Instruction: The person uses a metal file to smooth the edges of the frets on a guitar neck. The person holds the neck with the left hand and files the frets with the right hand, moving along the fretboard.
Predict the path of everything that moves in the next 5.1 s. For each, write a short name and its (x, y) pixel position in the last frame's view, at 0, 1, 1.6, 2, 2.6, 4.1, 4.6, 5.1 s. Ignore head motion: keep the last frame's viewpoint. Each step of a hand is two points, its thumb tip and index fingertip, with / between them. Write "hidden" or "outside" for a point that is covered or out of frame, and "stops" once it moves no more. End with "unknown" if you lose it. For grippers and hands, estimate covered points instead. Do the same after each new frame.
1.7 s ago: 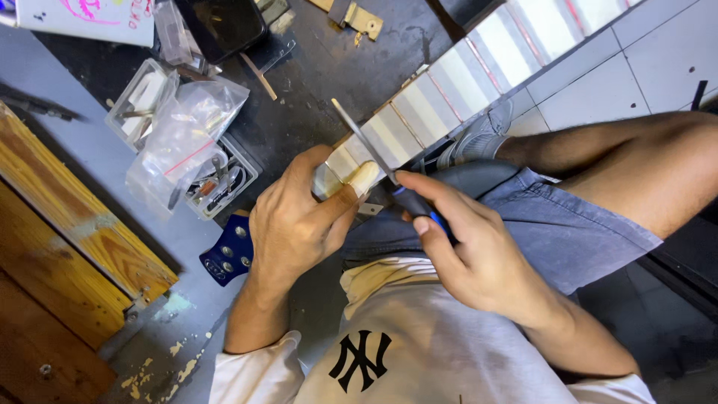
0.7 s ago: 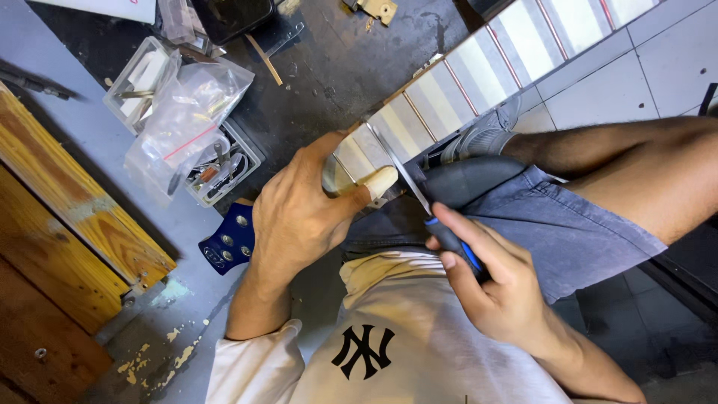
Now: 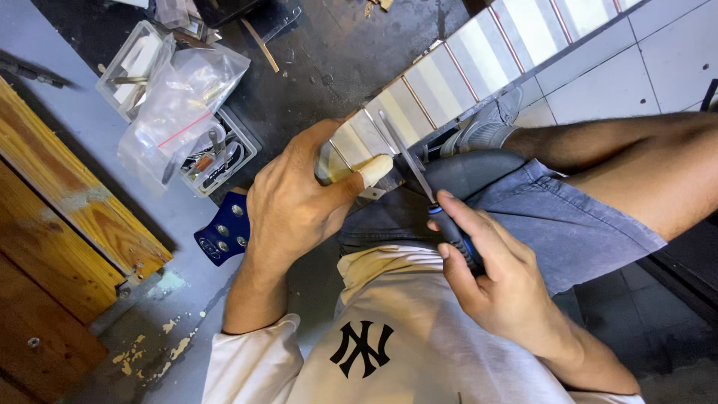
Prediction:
metal file with blue and black handle: (429, 194) (393, 151) (413, 168) (446, 195) (437, 219) (412, 172) (404, 154) (438, 213)
left hand: (356, 178)/(349, 143) (355, 178)/(364, 162) (360, 174)/(357, 160) (359, 170)/(351, 164) (358, 174)/(339, 131) (358, 176)/(340, 129) (358, 170)/(342, 125) (360, 176)/(353, 146)
right hand: (447, 247)/(444, 198) (421, 216)/(409, 164) (437, 224)/(428, 177) (461, 252)/(466, 199) (461, 271)/(455, 225) (441, 226)/(431, 174) (433, 214)/(424, 158) (461, 260)/(456, 212)

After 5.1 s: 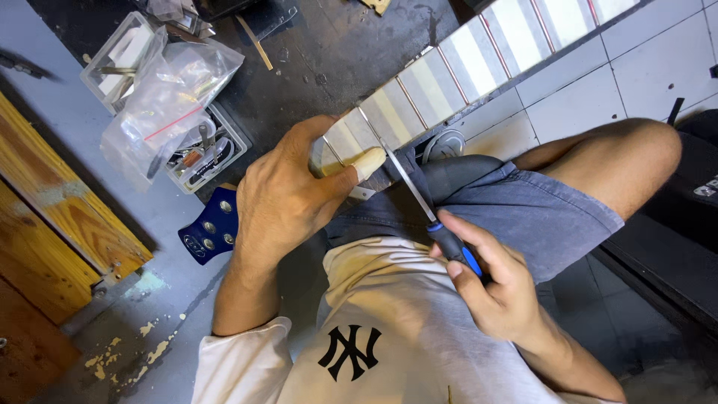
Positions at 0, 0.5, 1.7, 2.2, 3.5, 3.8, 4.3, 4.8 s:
metal file with blue and black handle: (427, 212) (418, 182) (425, 210) (428, 214) (405, 176) (406, 190) (422, 214) (414, 194)
left hand: (352, 174)/(346, 144) (351, 171)/(339, 129) (354, 178)/(337, 128) (352, 177)/(342, 137) (355, 168)/(342, 148) (357, 174)/(345, 156) (355, 175)/(347, 140) (359, 173)/(351, 163)
right hand: (449, 259)/(445, 212) (439, 236)/(439, 184) (438, 264)/(437, 216) (443, 264)/(441, 223) (429, 241)/(422, 189) (431, 248)/(423, 197) (441, 259)/(440, 207) (437, 244)/(432, 188)

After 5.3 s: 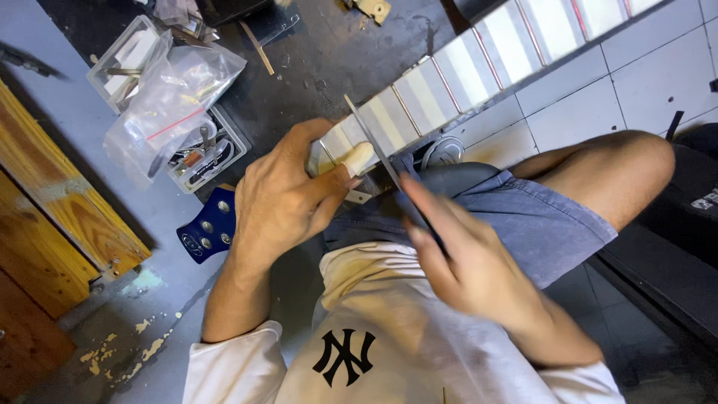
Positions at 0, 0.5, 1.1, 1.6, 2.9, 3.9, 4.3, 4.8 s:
metal file with blue and black handle: (395, 180) (390, 166) (379, 151) (387, 169) (417, 207) (395, 165) (381, 162) (396, 176)
left hand: (353, 173)/(341, 162) (347, 172)/(343, 152) (353, 172)/(344, 163) (348, 171)/(343, 168) (346, 177)/(339, 140) (342, 174)/(341, 185) (347, 172)/(343, 173) (349, 170)/(342, 165)
right hand: (418, 234)/(408, 178) (415, 225)/(406, 166) (405, 207)/(398, 149) (408, 227)/(399, 171) (443, 260)/(429, 213) (420, 217)/(407, 169) (407, 226)/(391, 177) (419, 230)/(405, 178)

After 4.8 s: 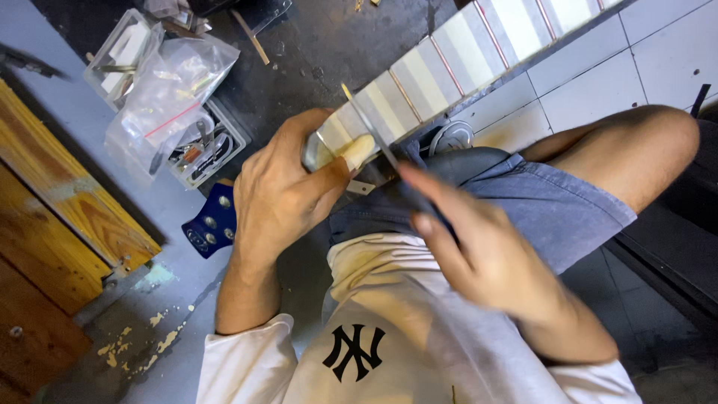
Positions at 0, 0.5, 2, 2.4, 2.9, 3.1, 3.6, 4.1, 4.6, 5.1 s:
metal file with blue and black handle: (395, 165) (402, 150) (371, 126) (402, 172) (386, 139) (403, 155) (415, 199) (407, 183) (378, 139) (369, 127)
left hand: (347, 160)/(339, 156) (352, 162)/(338, 155) (350, 163)/(357, 143) (344, 164)/(360, 156) (345, 162)/(358, 148) (347, 163)/(344, 159) (354, 162)/(350, 146) (354, 167)/(353, 147) (353, 166)/(348, 142) (355, 168)/(348, 144)
right hand: (421, 220)/(404, 166) (422, 207)/(418, 152) (407, 206)/(383, 151) (420, 237)/(410, 184) (406, 216)/(399, 157) (416, 220)/(410, 174) (435, 257)/(425, 217) (425, 247)/(414, 200) (413, 226)/(390, 172) (402, 216)/(388, 156)

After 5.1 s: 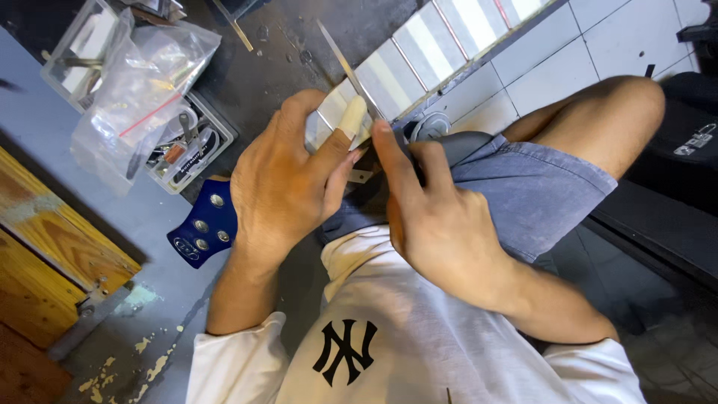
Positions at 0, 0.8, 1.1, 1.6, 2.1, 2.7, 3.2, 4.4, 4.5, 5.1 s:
metal file with blue and black handle: (369, 105) (395, 149) (414, 165) (413, 162) (402, 156) (389, 123) (383, 113) (400, 147) (374, 103) (388, 132)
left hand: (357, 150)/(349, 124) (358, 144)/(349, 138) (362, 142)/(326, 99) (364, 140)/(325, 97) (346, 142)/(323, 96) (360, 142)/(339, 115) (353, 140)/(325, 98) (353, 144)/(331, 112) (354, 145)/(334, 111) (352, 148)/(350, 128)
right hand: (409, 196)/(392, 133) (424, 217)/(412, 168) (440, 223)/(433, 176) (440, 224)/(435, 176) (433, 211)/(424, 174) (426, 196)/(419, 142) (422, 186)/(415, 130) (430, 202)/(414, 156) (411, 190)/(393, 131) (430, 215)/(403, 166)

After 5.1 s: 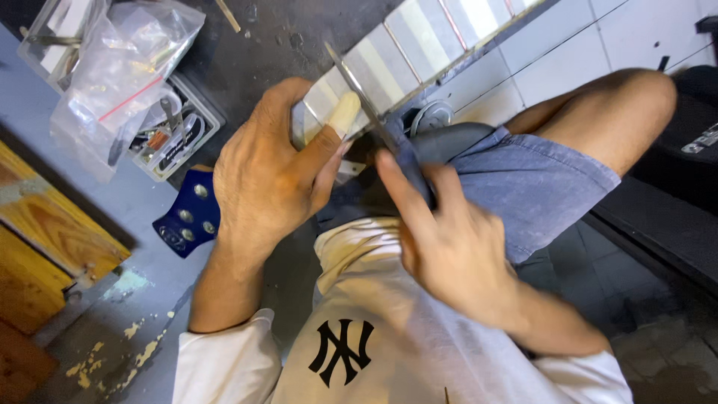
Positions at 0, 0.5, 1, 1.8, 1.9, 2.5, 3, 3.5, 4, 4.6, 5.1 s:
metal file with blue and black handle: (377, 125) (377, 141) (361, 99) (400, 158) (390, 145) (400, 161) (458, 107) (409, 150) (393, 130) (419, 169) (411, 167)
left hand: (338, 140)/(335, 120) (340, 135)/(323, 132) (335, 135)/(331, 123) (338, 144)/(312, 101) (342, 140)/(325, 116) (341, 141)/(320, 105) (331, 138)/(321, 113) (328, 133)/(333, 145) (336, 140)/(324, 105) (333, 138)/(328, 131) (334, 138)/(306, 83)
right hand: (419, 213)/(392, 161) (410, 214)/(393, 161) (410, 198)/(383, 135) (433, 218)/(413, 176) (429, 214)/(407, 172) (434, 221)/(412, 179) (465, 173)/(481, 113) (431, 208)/(433, 160) (423, 190)/(414, 143) (444, 222)/(440, 175) (438, 215)/(418, 177)

